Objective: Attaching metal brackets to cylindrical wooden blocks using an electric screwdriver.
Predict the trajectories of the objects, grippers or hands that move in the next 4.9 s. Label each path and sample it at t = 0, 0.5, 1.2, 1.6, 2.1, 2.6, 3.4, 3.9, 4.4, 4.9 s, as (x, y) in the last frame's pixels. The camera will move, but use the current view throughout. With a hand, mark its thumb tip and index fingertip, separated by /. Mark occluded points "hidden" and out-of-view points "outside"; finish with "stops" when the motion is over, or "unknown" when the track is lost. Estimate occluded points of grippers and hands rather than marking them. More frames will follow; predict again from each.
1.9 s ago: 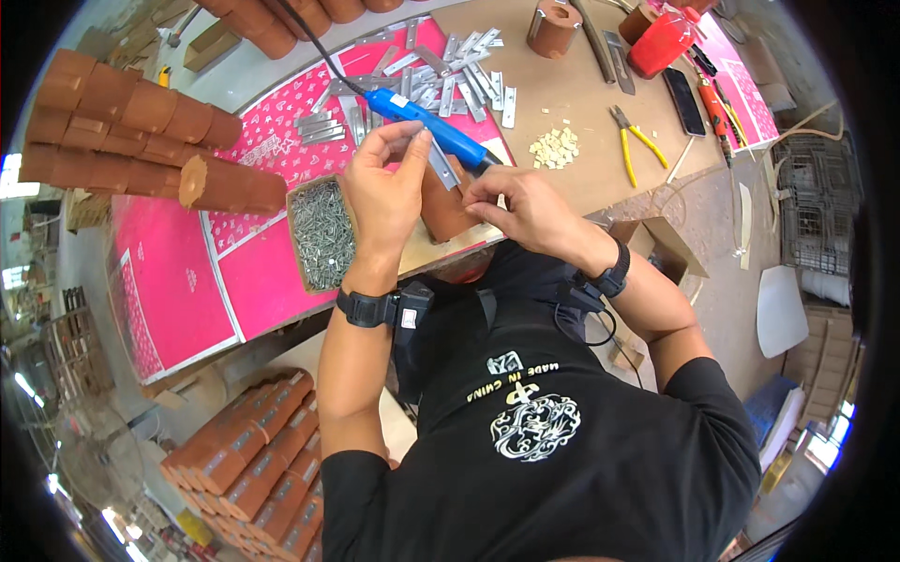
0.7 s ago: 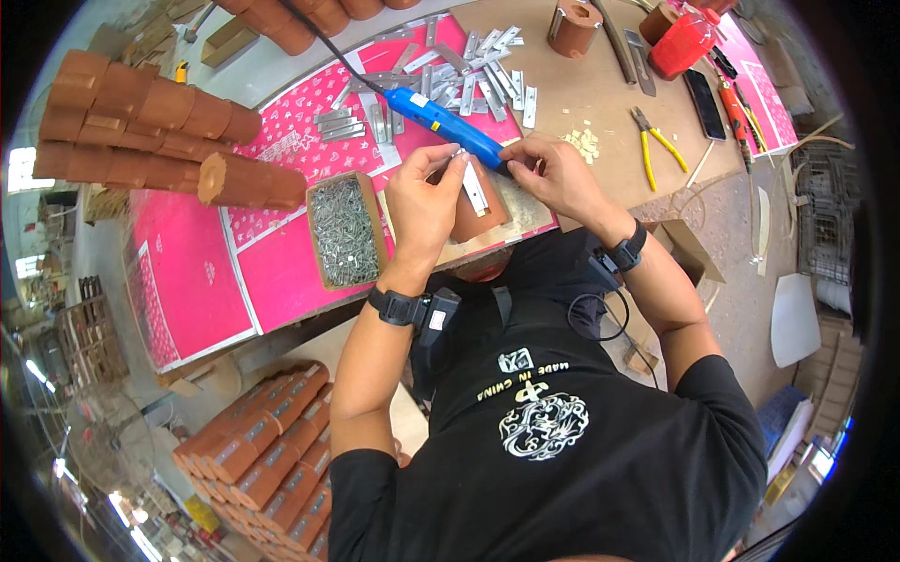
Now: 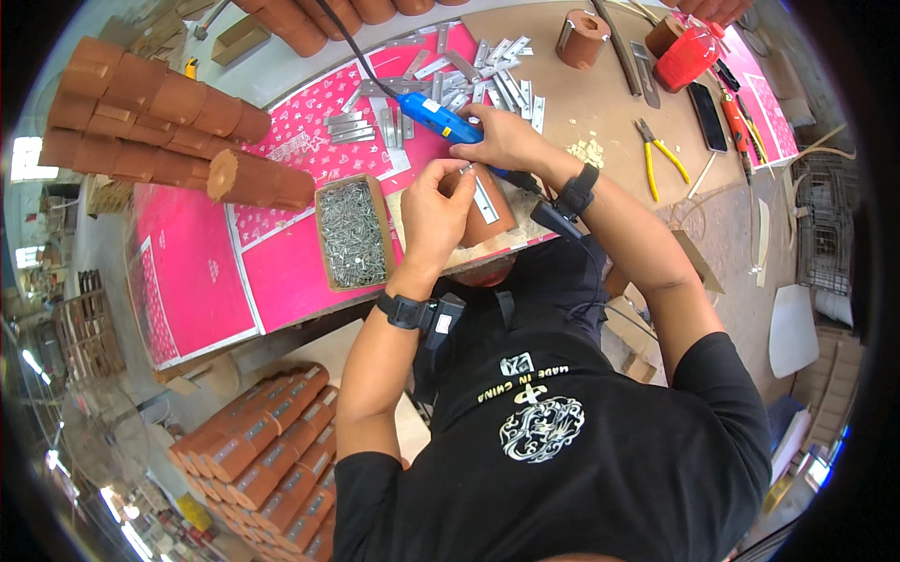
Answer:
blue electric screwdriver: (453, 126) (541, 95) (567, 118) (562, 113) (570, 113) (609, 116) (570, 101) (559, 103) (533, 117) (529, 119)
small metal screw: hidden hidden hidden hidden (409, 216) (467, 213) (481, 222) (483, 205) (490, 206) hidden
left hand: (471, 176)/(463, 169) (498, 239)/(465, 162) (370, 228)/(359, 212) (375, 230)/(369, 226) (407, 218)/(406, 210) (449, 213)/(454, 202) (472, 232)/(472, 224) (484, 214)/(477, 206) (492, 217)/(483, 205) (525, 235)/(448, 169)
right hand: (460, 150)/(467, 116) (510, 120)/(509, 96) (532, 137)/(533, 112) (527, 133)/(529, 110) (539, 127)/(538, 100) (574, 119)/(556, 78) (520, 121)/(497, 77) (491, 141)/(483, 93) (479, 156)/(472, 115) (479, 157)/(473, 125)

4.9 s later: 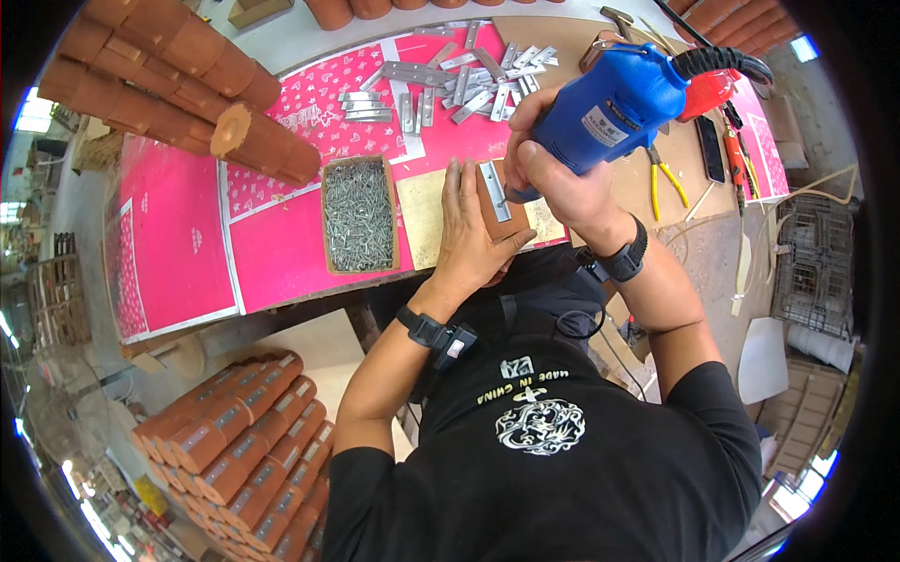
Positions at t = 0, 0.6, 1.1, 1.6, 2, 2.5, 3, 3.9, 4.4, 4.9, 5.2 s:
blue electric screwdriver: (598, 117) (574, 117) (652, 135) (603, 138) (607, 132) (655, 106) (666, 102) (652, 95) (647, 95) (584, 78) (564, 71)
small metal screw: hidden hidden hidden hidden hidden (446, 192) (480, 202) (484, 191) (491, 192) (491, 174) (489, 171)
left hand: (533, 237)/(466, 161) (533, 237)/(470, 161) (423, 212)/(404, 181) (375, 212)/(370, 208) (372, 208)/(366, 205) (438, 199)/(441, 193) (478, 209)/(481, 202) (490, 203)/(481, 190) (494, 202)/(485, 191) (492, 183)/(485, 173) (488, 181)/(481, 171)
right hand: (520, 148)/(518, 117) (500, 164)/(502, 136) (578, 140)/(578, 101) (558, 152)/(561, 133) (562, 148)/(563, 129) (618, 104)/(604, 76) (621, 98)/(600, 58) (577, 98)/(566, 59) (565, 110)/(554, 68) (513, 105)/(513, 73) (499, 103)/(498, 68)

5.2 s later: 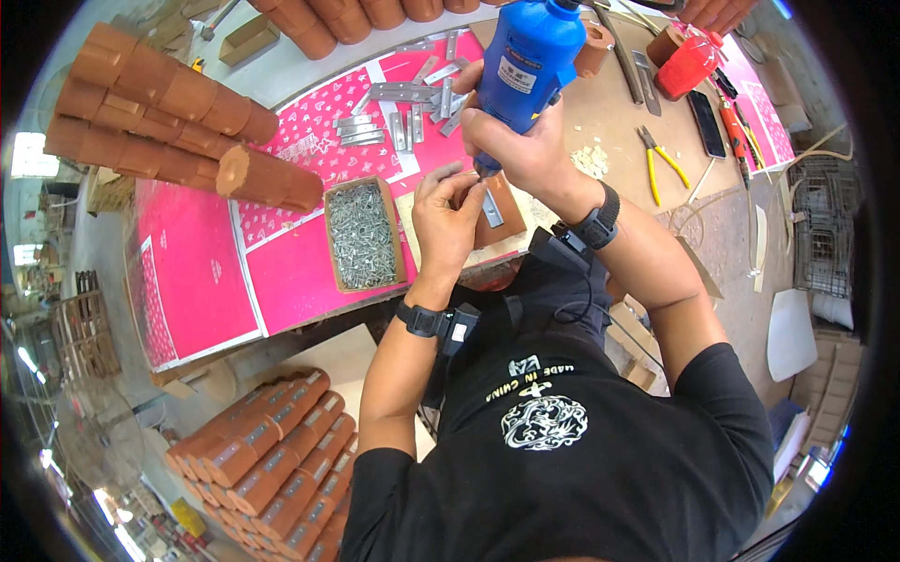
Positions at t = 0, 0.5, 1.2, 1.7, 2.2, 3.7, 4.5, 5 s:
blue electric screwdriver: (526, 73) (522, 83) (512, 87) (597, 117) (573, 124) (574, 124) (586, 133) (574, 130)
flat metal bracket: (408, 132) (408, 132) (408, 132) (408, 132) (408, 132) (478, 181) (491, 200) (490, 197)
left hand: (481, 188)/(474, 180) (498, 202)/(463, 169) (532, 235)/(466, 166) (519, 237)/(499, 155) (482, 247)/(455, 170) (473, 174)/(465, 153) (480, 200)/(464, 171) (381, 231)/(375, 219)
right hand: (468, 116)/(462, 81) (464, 133)/(457, 104) (455, 143)/(447, 115) (552, 137)/(555, 113) (536, 146)/(537, 128) (538, 144)/(539, 127) (546, 154)/(547, 134) (536, 152)/(538, 132)

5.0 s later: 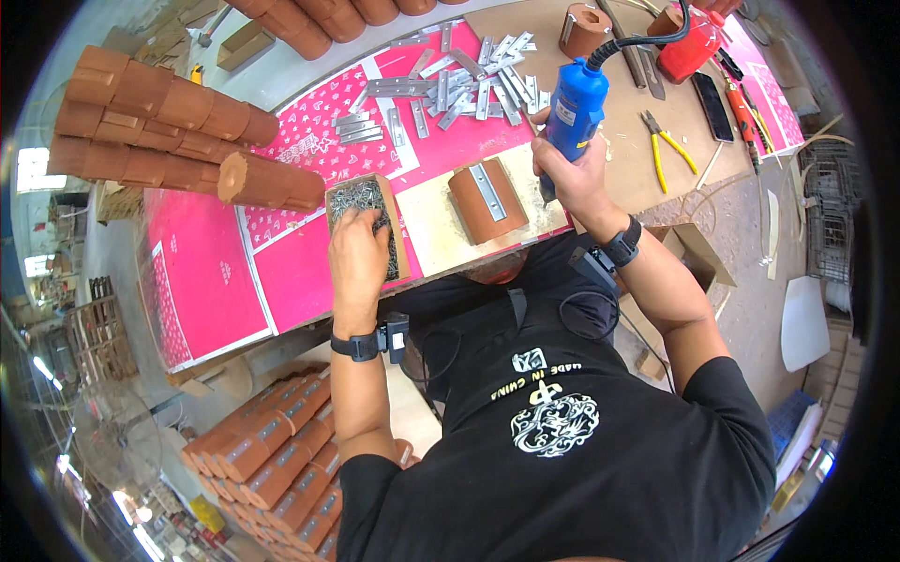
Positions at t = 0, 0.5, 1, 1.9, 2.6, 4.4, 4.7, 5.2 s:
blue electric screwdriver: (572, 118) (576, 116) (652, 99) (627, 97) (569, 102) (588, 129) (584, 133) (575, 129)
small metal screw: hidden hidden (478, 212) (497, 217) (498, 199) hidden hidden hidden
left hand: (384, 227)/(377, 215) (378, 222)/(371, 215) (473, 221)/(473, 211) (493, 226)/(488, 218) (498, 209)/(492, 200) (386, 227)/(378, 218) (382, 230)/(376, 224) (372, 228)/(367, 227)
right hand: (534, 142)/(536, 121) (537, 140)/(538, 118) (598, 104)/(578, 63) (556, 130)/(539, 88) (500, 141)/(495, 103) (542, 152)/(544, 126) (543, 158)/(544, 133) (534, 154)/(536, 132)

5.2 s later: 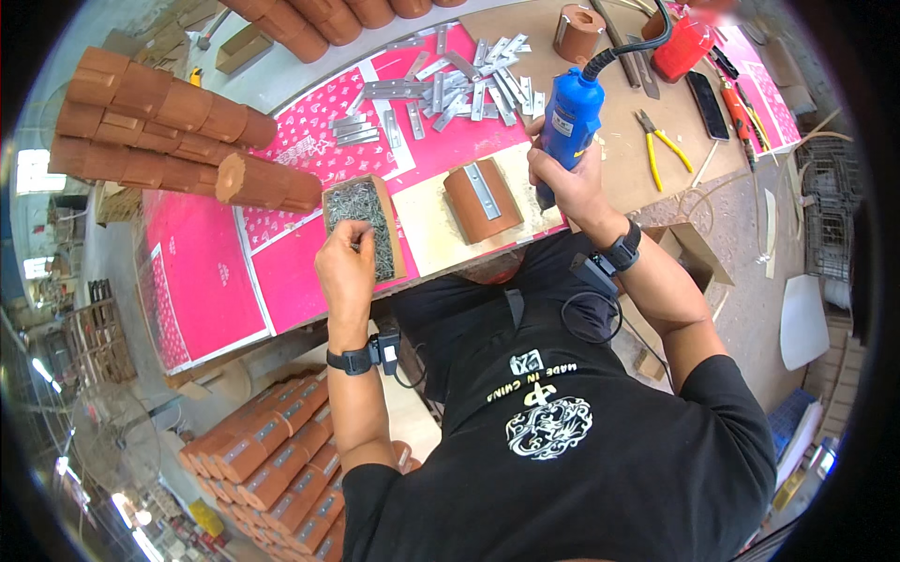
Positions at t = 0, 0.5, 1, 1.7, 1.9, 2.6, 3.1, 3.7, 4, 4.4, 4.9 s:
blue electric screwdriver: (568, 128) (614, 103) (595, 73) (565, 65) (530, 61) (528, 64) (521, 69) (532, 95) (609, 97) (578, 127) (574, 129)
flat metal bracket: (482, 191) (482, 191) (482, 191) (482, 191) (482, 191) (480, 189) (483, 192) (483, 192) (497, 209) hidden hidden
small metal screw: hidden (384, 214) (478, 210) (482, 178) (479, 171) hidden hidden hidden hidden hidden hidden
left hand: (369, 230)/(364, 228) (377, 223)/(377, 212) (473, 218)/(477, 208) (482, 189)/(475, 179) (482, 179)/(474, 171) (489, 193)/(466, 165) (506, 204)/(462, 161) (527, 217)/(461, 157) (513, 223)/(489, 150) (480, 248)/(443, 174) (431, 139)/(410, 125)
right hand: (528, 153)/(530, 131) (566, 121)/(561, 97) (537, 94)/(512, 58) (490, 102)/(483, 73) (467, 102)/(462, 76) (465, 110)/(458, 81) (457, 122)/(455, 98) (466, 143)/(461, 116) (545, 116)/(544, 87) (538, 149)/(539, 127) (536, 152)/(538, 129)

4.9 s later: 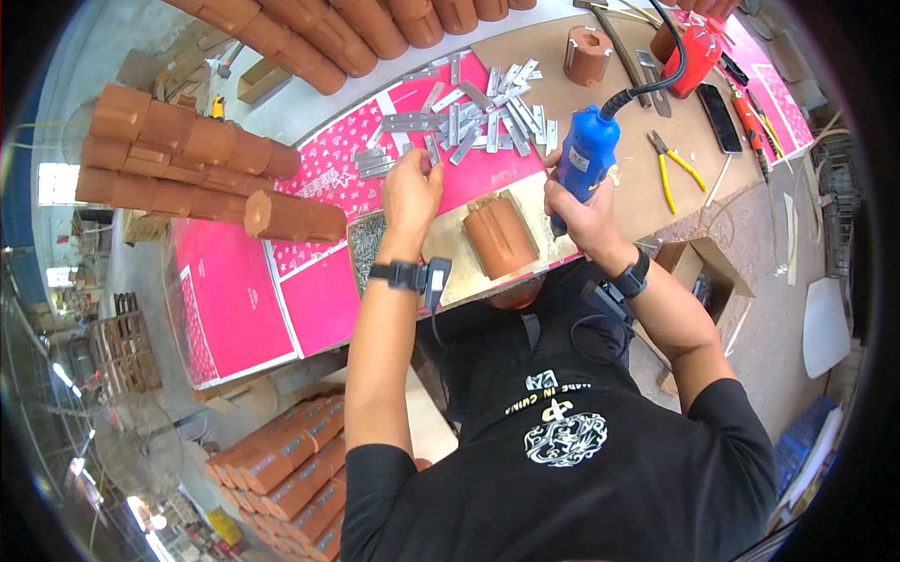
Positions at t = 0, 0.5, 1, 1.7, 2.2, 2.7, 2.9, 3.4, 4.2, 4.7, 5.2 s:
blue electric screwdriver: (584, 159) (591, 153) (591, 153) (594, 153) (598, 150) (595, 151) (616, 139) (616, 137) (538, 140) (547, 152) (549, 159)
flat metal bracket: (432, 150) (435, 168) (477, 206) (494, 231) (489, 232) (489, 232) (489, 232) (489, 232) (489, 232) (494, 230) (500, 228)
small metal screw: hidden hidden hidden hidden hidden hidden (466, 250) (515, 252) (512, 236) hidden hidden
left hand: (448, 170)/(428, 157) (441, 183)/(428, 156) (474, 195)/(464, 176) (499, 228)/(487, 202) (395, 263)/(386, 252) (394, 256)/(389, 248) (456, 256)/(459, 247) (513, 261)/(512, 252) (514, 246)/(507, 236) (515, 255)/(499, 228) (535, 265)/(479, 208)
right hand: (547, 184)/(549, 161) (552, 178)/(554, 157) (552, 178)/(552, 158) (555, 174)/(555, 155) (563, 167)/(563, 147) (557, 170)/(558, 150) (573, 156)/(569, 132) (562, 165)/(542, 124) (482, 193)/(471, 154) (481, 211)/(471, 171) (482, 215)/(475, 185)

